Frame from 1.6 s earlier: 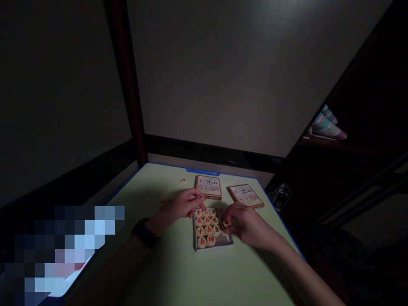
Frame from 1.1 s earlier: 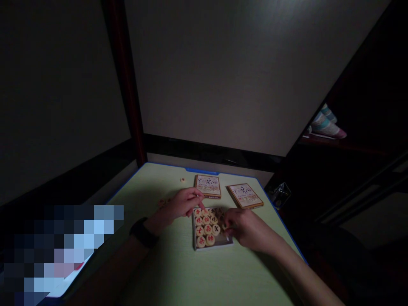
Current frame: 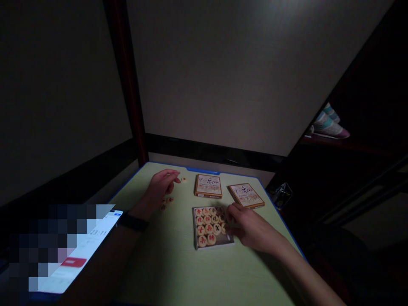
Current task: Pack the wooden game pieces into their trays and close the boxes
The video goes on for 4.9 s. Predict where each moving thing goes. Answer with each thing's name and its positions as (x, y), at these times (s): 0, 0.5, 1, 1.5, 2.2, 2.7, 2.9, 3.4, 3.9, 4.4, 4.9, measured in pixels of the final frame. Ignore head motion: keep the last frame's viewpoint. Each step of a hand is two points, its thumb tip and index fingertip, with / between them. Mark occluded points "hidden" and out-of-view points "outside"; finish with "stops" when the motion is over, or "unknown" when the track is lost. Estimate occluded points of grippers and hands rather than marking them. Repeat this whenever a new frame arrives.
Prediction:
round wooden chess piece: (184, 179) (184, 179) (184, 179) (184, 179) (184, 179) (181, 176) (187, 181) (211, 200) (226, 232) (226, 234) hidden
round wooden chess piece: (170, 199) (170, 199) (170, 197) (171, 196) (174, 197) (177, 197) stops
left hand: (180, 174)/(178, 177) (179, 174)/(177, 177) (174, 202)/(168, 196) (174, 203)/(173, 201) (178, 203)/(175, 198) (178, 200)/(178, 199) stops
right hand: (235, 232)/(230, 224) (231, 233)/(224, 222) (231, 231)/(230, 226) (231, 229)/(231, 225) (220, 212)/(219, 209) (184, 181)/(181, 180) (185, 180)/(183, 180) (211, 204)/(208, 203) (235, 236)/(222, 236) (232, 235)/(224, 243) (229, 234)/(216, 238)

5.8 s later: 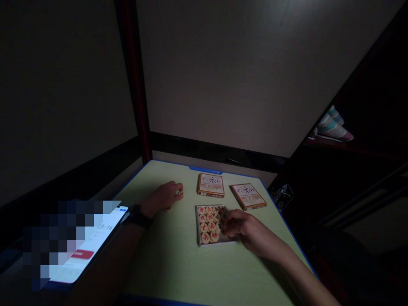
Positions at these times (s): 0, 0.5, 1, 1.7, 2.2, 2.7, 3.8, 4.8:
round wooden chess piece: (178, 192) (178, 192) (179, 192) (178, 193) (179, 193) (178, 192) (178, 192) (199, 196)
right hand: (234, 231)/(227, 243) (236, 234)/(230, 244) (237, 242)/(230, 247) (232, 238)/(228, 238) (231, 240)/(227, 238) (234, 232)/(226, 233) unknown

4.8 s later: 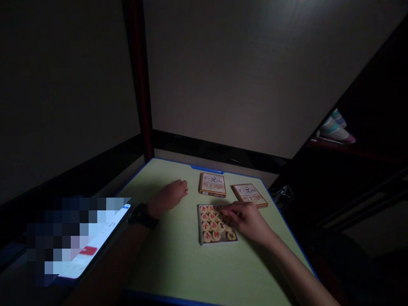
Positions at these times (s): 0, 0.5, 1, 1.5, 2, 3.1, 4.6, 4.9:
round wooden chess piece: (201, 196) (215, 199) (216, 203) (212, 201) (209, 200) (205, 196) stops
left hand: (187, 191)/(185, 194) (213, 204)/(215, 201) (214, 206)/(217, 205) (212, 205)/(215, 202) (207, 202)/(210, 200) (202, 199)/(204, 197) stops
right hand: (225, 211)/(221, 217) (210, 204)/(216, 197) (216, 209)/(222, 203) (245, 246)/(227, 244) (233, 230)/(234, 240) (238, 234)/(236, 237) (238, 226)/(231, 239) (238, 229)/(233, 239)

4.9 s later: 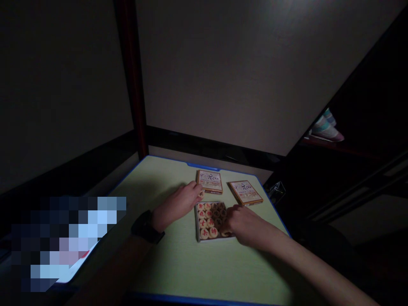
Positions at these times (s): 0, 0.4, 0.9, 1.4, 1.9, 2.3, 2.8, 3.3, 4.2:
round wooden chess piece: (202, 193) (202, 194) (202, 194) (202, 194) (207, 193) (210, 194) (232, 215) (226, 225) (225, 229)
left hand: (199, 197)/(201, 195) (199, 197)/(201, 195) (199, 197)/(200, 195) (198, 196)/(200, 195) (205, 200)/(206, 196) (208, 199)/(210, 194) (205, 194)/(206, 197) (201, 196)/(206, 196) (199, 196)/(206, 194)
right hand: (234, 225)/(230, 235) (234, 225)/(231, 233) (229, 227)/(231, 239) (232, 228)/(234, 241) (208, 194)/(208, 187) (207, 196)/(209, 190) (229, 221)/(227, 216) (229, 229)/(224, 233) (224, 234)/(221, 239)

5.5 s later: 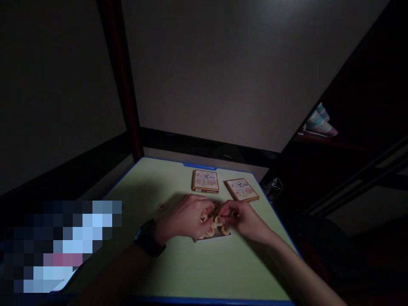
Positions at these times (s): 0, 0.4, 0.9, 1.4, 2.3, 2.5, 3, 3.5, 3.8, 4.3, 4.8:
round wooden chess piece: (219, 221) (217, 230) (216, 231) (214, 232) hidden hidden hidden hidden hidden (217, 232) (217, 232)
round wooden chess piece: (161, 207) (161, 207) (161, 207) (161, 207) (161, 207) (161, 207) (161, 207) (161, 207) (161, 207) (180, 210) (198, 212)
left hand: (211, 218)/(210, 218) (207, 227)/(209, 232) (211, 229)/(204, 235) (215, 230)/(205, 236) (221, 221)/(213, 226) (221, 221)/(211, 225) (215, 216)/(205, 220) (213, 212)/(205, 219) (213, 210)/(204, 217) (180, 191)/(177, 190) (166, 203)/(168, 206)
right hand: (218, 220)/(219, 219) (223, 230)/(218, 230) (222, 227)/(213, 229) (222, 229)/(215, 234) (218, 225)/(212, 214) (219, 224)/(214, 220) (220, 236)/(211, 226) (214, 236)/(211, 232) (216, 233)/(214, 236) (227, 225)/(224, 231) (226, 213)/(224, 217)

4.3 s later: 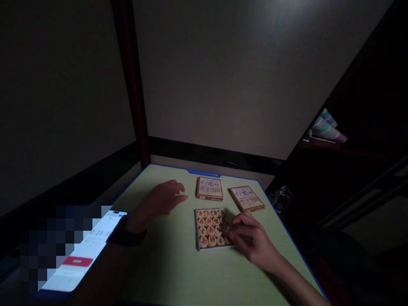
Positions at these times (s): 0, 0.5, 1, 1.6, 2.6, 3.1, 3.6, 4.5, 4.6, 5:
printed box lid: (246, 199) (246, 199) (246, 199) (246, 199) (246, 199) (246, 199) (246, 199) (223, 202) (219, 203) (214, 201)
round wooden chess piece: (184, 216) (202, 220) (220, 223) (218, 226) hidden hidden hidden hidden hidden hidden
left hand: (184, 197)/(182, 196) (171, 209)/(173, 212) (218, 238)/(224, 235) (219, 246)/(220, 239) (215, 251)/(215, 245) (201, 256)/(206, 212) (198, 254)/(207, 207) (219, 202)/(220, 205) (218, 204)/(218, 200) (209, 193)/(208, 192)
right hand: (230, 233)/(228, 240) (230, 221)/(228, 225) (233, 219)/(230, 224) (231, 222)/(230, 227) (221, 242)/(220, 237) (222, 245)/(227, 232) (224, 232)/(233, 224) (213, 218)/(220, 193) (210, 224)/(216, 195) (224, 201)/(221, 191)

